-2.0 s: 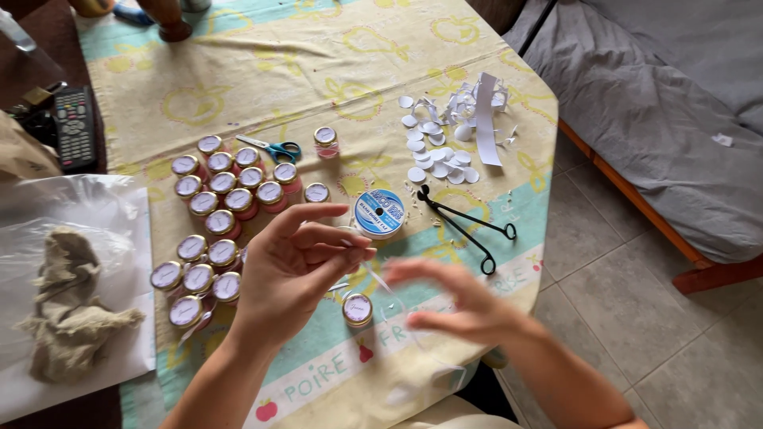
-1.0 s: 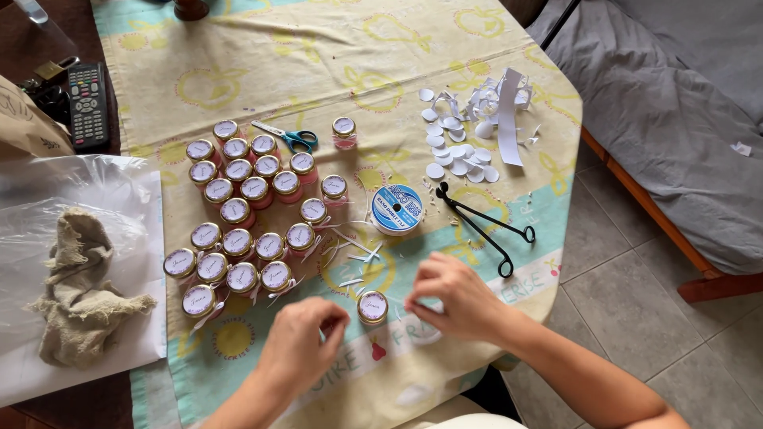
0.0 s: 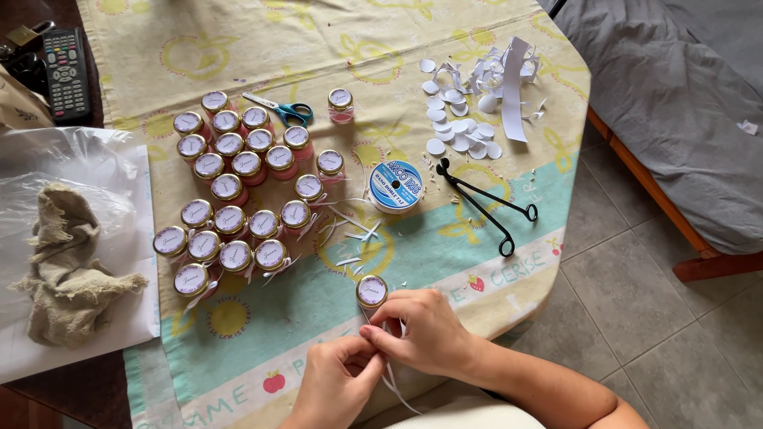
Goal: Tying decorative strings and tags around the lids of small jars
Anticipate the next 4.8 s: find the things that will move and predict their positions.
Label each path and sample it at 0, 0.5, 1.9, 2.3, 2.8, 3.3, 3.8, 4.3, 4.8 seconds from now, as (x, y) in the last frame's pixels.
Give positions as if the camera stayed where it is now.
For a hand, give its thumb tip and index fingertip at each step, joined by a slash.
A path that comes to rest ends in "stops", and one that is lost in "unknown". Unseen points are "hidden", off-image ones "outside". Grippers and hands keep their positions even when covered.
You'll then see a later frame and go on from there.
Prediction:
piece of white ribbon: (379, 352) (380, 342) (369, 330) (371, 313) (373, 289) (374, 295) (388, 308) (378, 293) (378, 300)
left hand: (381, 352)/(377, 369) (386, 363)/(388, 361) (360, 339)/(355, 325) (347, 323)/(345, 335) (350, 294)/(350, 307) (347, 286)/(352, 300) (380, 326)/(387, 336) (371, 299)/(364, 269) (387, 318)/(370, 289)
right hand: (363, 329)/(374, 330) (389, 333)/(378, 329) (385, 330)/(387, 326) (396, 307)/(404, 308) (395, 286)/(408, 290) (395, 302)/(402, 307) (384, 311)/(393, 324) (377, 288)/(383, 291) (378, 300)/(381, 304)

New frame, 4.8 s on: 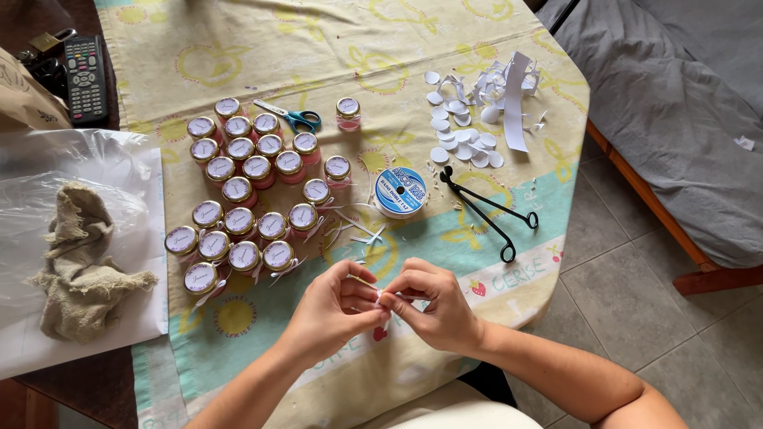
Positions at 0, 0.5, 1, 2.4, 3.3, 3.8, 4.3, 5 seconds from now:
small pink jar with gold lid and white label: (378, 294) (375, 293) (365, 289) (362, 293) (365, 285) (358, 290) (360, 290) (364, 264)
piece of white ribbon: (381, 298) (379, 298) (377, 303) (368, 296) (370, 291) (355, 306) (361, 307) (365, 252)
left hand: (390, 316)/(374, 287) (376, 305)/(369, 293) (371, 308)/(363, 301) (333, 307)/(337, 311) (355, 337)/(365, 305) (350, 326)/(344, 310) (349, 316)/(350, 316) (352, 260)/(350, 264)
right hand: (381, 298)/(384, 301) (386, 300)/(382, 301) (381, 306)/(380, 307) (399, 286)/(406, 291) (372, 324)/(376, 276) (376, 305)/(377, 288) (374, 299)/(380, 301) (380, 251)/(378, 250)

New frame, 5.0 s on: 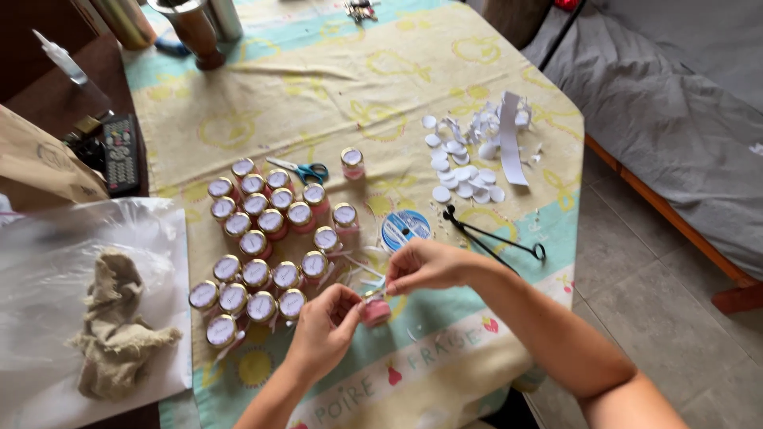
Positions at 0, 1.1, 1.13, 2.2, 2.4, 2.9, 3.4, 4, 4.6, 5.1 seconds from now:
left hand: (363, 306)/(361, 310) (356, 307)/(353, 311) (356, 306)/(352, 310) (365, 304)/(369, 308) (361, 298)/(363, 300) (366, 300)/(367, 300) (385, 300)/(372, 297) (368, 295)/(363, 294) (356, 308)/(354, 312) (358, 300)/(348, 285)
right hand: (389, 295)/(387, 294) (367, 300)/(371, 299) (367, 303)/(370, 303) (367, 299)/(370, 302) (365, 300)/(371, 302) (368, 303)/(371, 305) (376, 287)/(374, 291) (374, 295)/(374, 295) (389, 284)/(387, 286) (373, 317)/(362, 287)

